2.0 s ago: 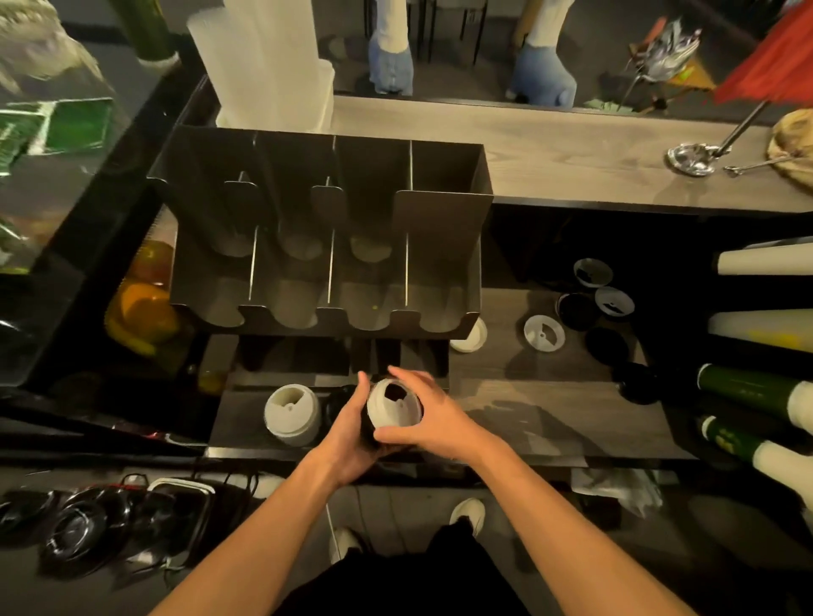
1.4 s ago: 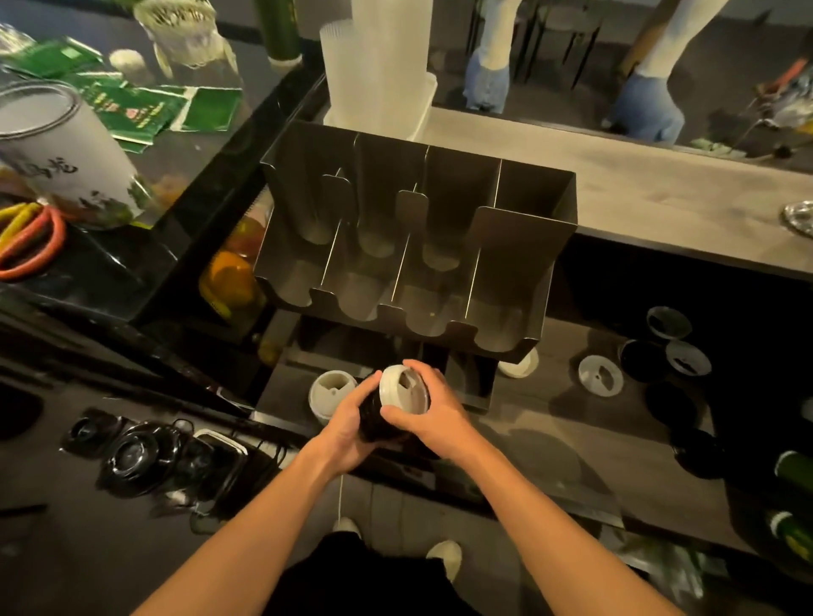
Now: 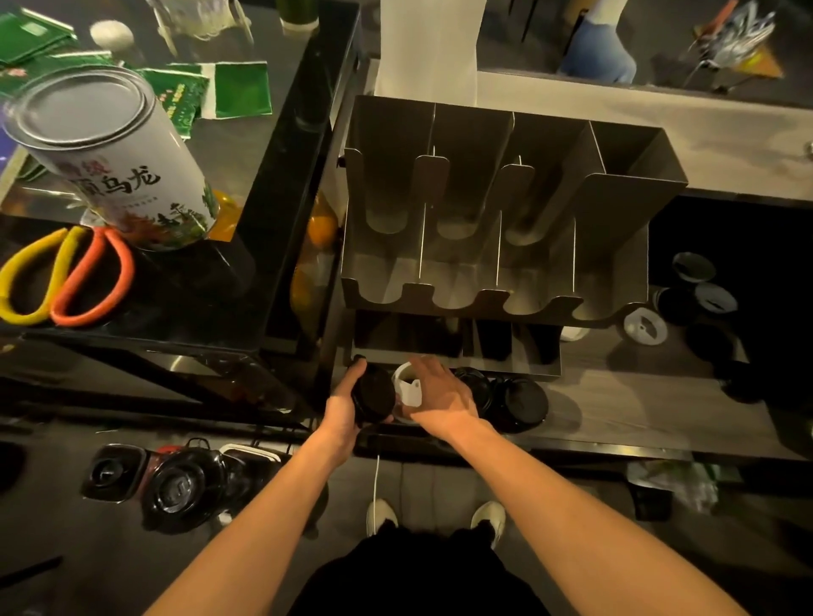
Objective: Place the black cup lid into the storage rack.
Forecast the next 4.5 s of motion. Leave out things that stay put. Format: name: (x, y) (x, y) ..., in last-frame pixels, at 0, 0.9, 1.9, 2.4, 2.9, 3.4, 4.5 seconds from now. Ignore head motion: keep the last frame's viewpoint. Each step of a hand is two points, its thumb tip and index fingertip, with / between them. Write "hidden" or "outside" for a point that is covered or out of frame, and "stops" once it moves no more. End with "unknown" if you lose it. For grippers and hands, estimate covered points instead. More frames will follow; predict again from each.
black cup lid: (373, 392) (436, 380) (509, 396) (516, 394) (522, 401) (516, 400) (465, 389)
black cup lid: hidden hidden (500, 397) (502, 396) (500, 395) (497, 392) (535, 395)
left hand: (366, 362)/(385, 376) (418, 345)/(437, 361) (492, 361)/(509, 377) (486, 381)/(486, 381) (482, 385)/(484, 383) (480, 382)/(481, 380) (516, 392)/(512, 394)
right hand: (399, 405)/(411, 355) (429, 393)/(442, 346) (515, 405)/(532, 368) (516, 416)/(527, 369) (525, 420)/(528, 371) (524, 418)/(519, 370) (530, 423)/(539, 360)

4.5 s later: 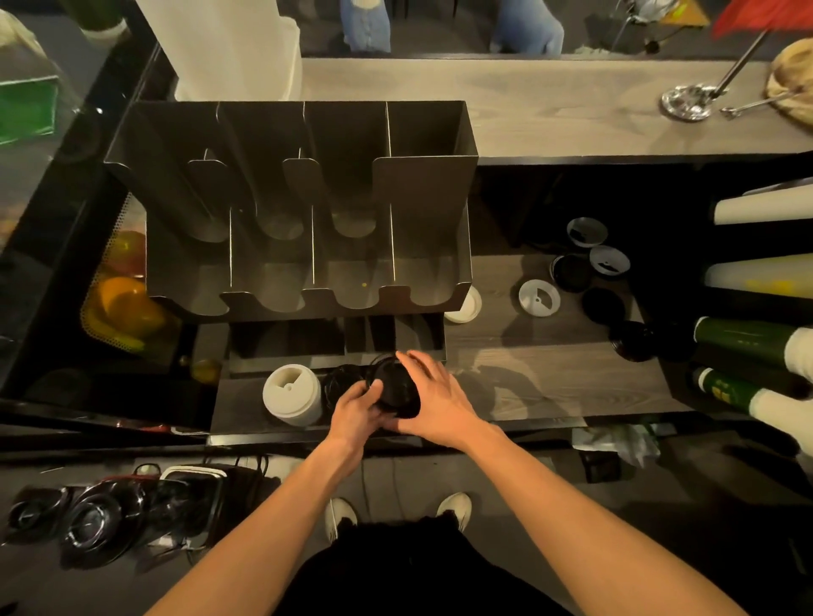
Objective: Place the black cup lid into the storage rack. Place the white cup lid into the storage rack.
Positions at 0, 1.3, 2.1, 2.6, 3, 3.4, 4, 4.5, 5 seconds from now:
black cup lid: (395, 386) (411, 391) stops
black cup lid: (572, 272) (572, 272) (572, 272) (573, 262) (561, 278) (559, 288) (557, 303) (551, 278) (534, 292)
black cup lid: hidden hidden hidden hidden hidden (580, 277) (600, 282) (591, 290) (560, 274)
white cup lid: hidden hidden hidden hidden hidden (589, 272) (613, 276) (591, 305) (555, 291)
white cup lid: (608, 260) (608, 260) (608, 260) (607, 258) (593, 276) (586, 277) (609, 282) (584, 315) hidden
left hand: (381, 385)/(385, 386) (424, 358)/(419, 356) (588, 288)/(570, 276) (602, 288)/(588, 248) (583, 292)/(570, 269) (584, 294)/(568, 267) (564, 316)/(564, 275) (575, 288)/(553, 250) (550, 261)/(559, 267)
right hand: (389, 415)/(400, 349) (447, 359)/(447, 341) (610, 282)/(625, 270) (596, 260)/(617, 245) (593, 294)/(596, 275) (579, 288)/(593, 265) (604, 266)/(604, 277) (612, 275)/(603, 279) (570, 260)/(563, 255)

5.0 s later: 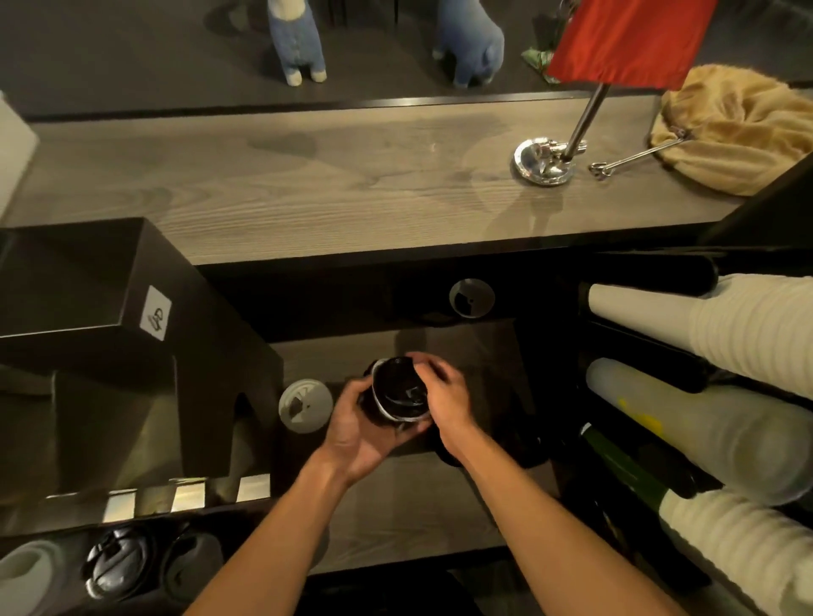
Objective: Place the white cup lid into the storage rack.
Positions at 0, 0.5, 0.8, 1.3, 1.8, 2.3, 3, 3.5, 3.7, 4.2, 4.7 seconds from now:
black cup lid: (377, 404) (299, 495) (251, 573) outside hidden hidden hidden hidden hidden hidden hidden
black cup lid: (400, 386) (209, 558) outside outside outside outside outside outside outside outside outside
white cup lid: (391, 411) (291, 501) (223, 591) outside outside outside outside outside outside outside outside
left hand: (378, 378)/(403, 373) (284, 447)/(332, 443) (220, 515)/(287, 522) outside/(186, 587) outside outside/(34, 612) outside outside outside outside outside
right hand: (416, 364)/(407, 358) (327, 429)/(304, 415) (227, 594)/(252, 494) outside/(163, 606) outside outside/(11, 591) (40, 606)/(123, 540) (86, 597)/(125, 538) (69, 604)/(124, 539) (73, 602)/(114, 531) (64, 598)/(113, 522)

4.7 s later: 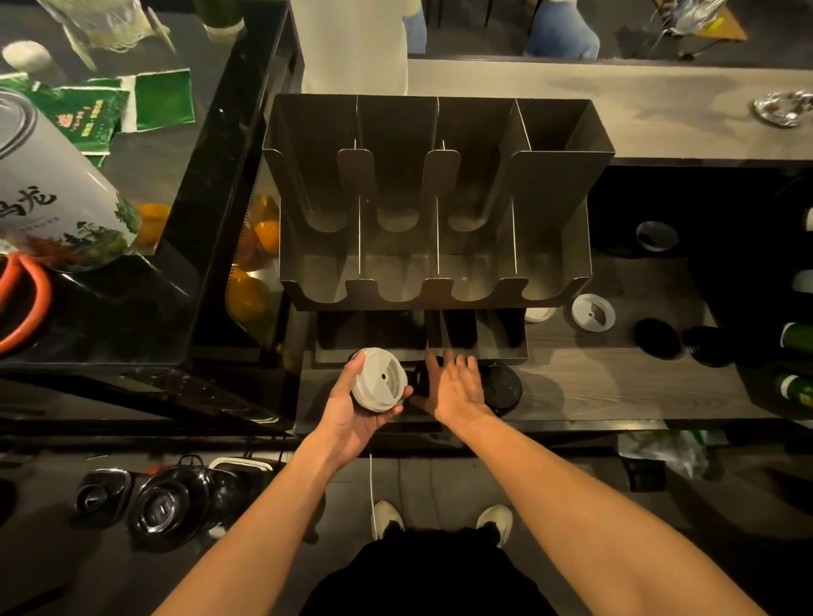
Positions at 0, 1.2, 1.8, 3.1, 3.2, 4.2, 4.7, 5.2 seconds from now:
black cup lid: hidden hidden (341, 405) (334, 412) (327, 394) (332, 375) stops
white cup lid: hidden hidden (347, 382) (341, 387) (345, 384) (365, 387) (372, 389) (379, 376)
left hand: (366, 357)/(386, 363) (372, 358)/(386, 359) (341, 365)/(349, 365) (325, 362)/(349, 368) (327, 358)/(357, 363) (356, 389)/(360, 382) (356, 384)/(361, 377) (358, 371)/(353, 380)
right hand: (410, 395)/(432, 352) (409, 354)/(419, 342) (364, 385)/(389, 332) (370, 400)/(368, 342) (346, 406)/(352, 350) (363, 408)/(356, 350) (362, 426)/(365, 374) (368, 407)/(377, 347)

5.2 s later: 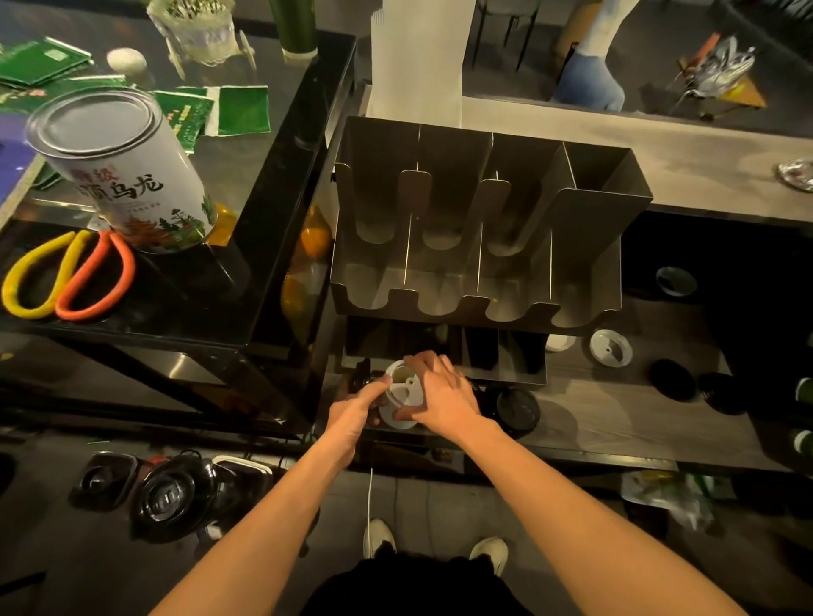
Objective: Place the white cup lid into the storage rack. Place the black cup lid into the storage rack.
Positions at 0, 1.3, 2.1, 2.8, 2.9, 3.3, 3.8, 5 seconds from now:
black cup lid: (362, 378) (378, 377) (510, 387) (524, 403) (523, 403) (519, 404) (516, 403) (525, 401)
left hand: (387, 377)/(378, 386) (408, 389)/(376, 355) (491, 392)/(478, 367) (510, 408)/(492, 398) (508, 409)/(492, 400) (505, 398)/(495, 405) (504, 392)/(493, 395) (638, 367)/(615, 343)
right hand: (393, 413)/(406, 357) (399, 426)/(415, 355) (528, 381)/(526, 368) (536, 397)/(537, 380) (536, 398)/(536, 383) (527, 389)/(531, 381) (522, 387)/(526, 387) (670, 362)/(675, 354)

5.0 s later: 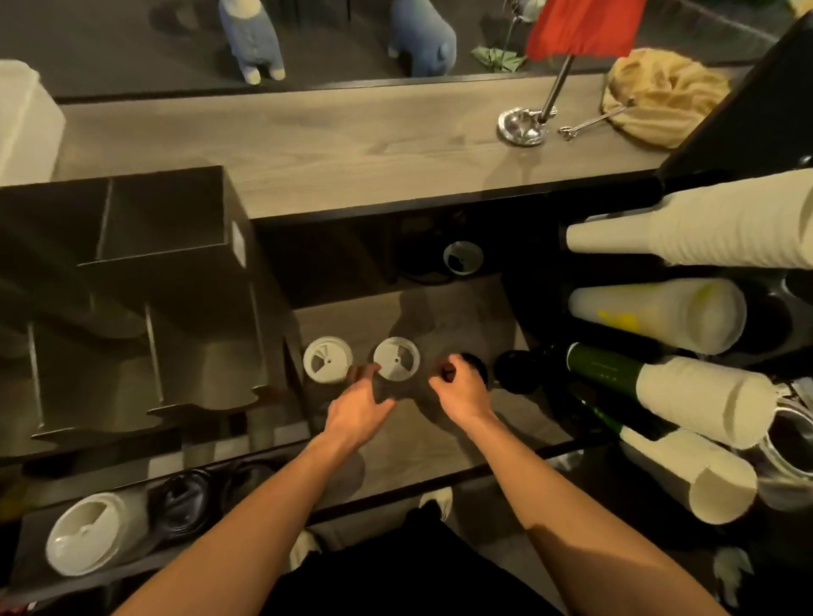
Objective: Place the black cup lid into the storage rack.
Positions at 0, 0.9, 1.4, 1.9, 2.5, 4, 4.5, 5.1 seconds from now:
white cup lid: (396, 359) (398, 378) (407, 381) (433, 374) (361, 390) (352, 421) (360, 404) (319, 405)
black cup lid: (466, 370) (437, 362) (420, 379) (443, 383) (376, 394) (352, 407) (361, 390) (327, 397)
black cup lid: (518, 371) (518, 371) (518, 371) (473, 373) (408, 382) (354, 401) (359, 380) (330, 388)
white cup lid: (328, 359) (328, 359) (328, 359) (328, 359) (328, 359) (379, 355) (391, 361) (353, 389)
left hand: (394, 393)/(377, 365) (396, 355)/(399, 364) (425, 361)/(430, 364) (450, 361)/(448, 365) (377, 372)/(383, 377) (354, 377)/(355, 383) (354, 361)/(371, 363) (338, 378)/(354, 371)
right hand: (429, 375)/(443, 358) (444, 350)/(455, 353) (445, 361)/(459, 344) (481, 395)/(484, 347) (410, 404)/(412, 356) (378, 343)/(380, 347) (398, 336)/(389, 334) (328, 399)/(346, 342)

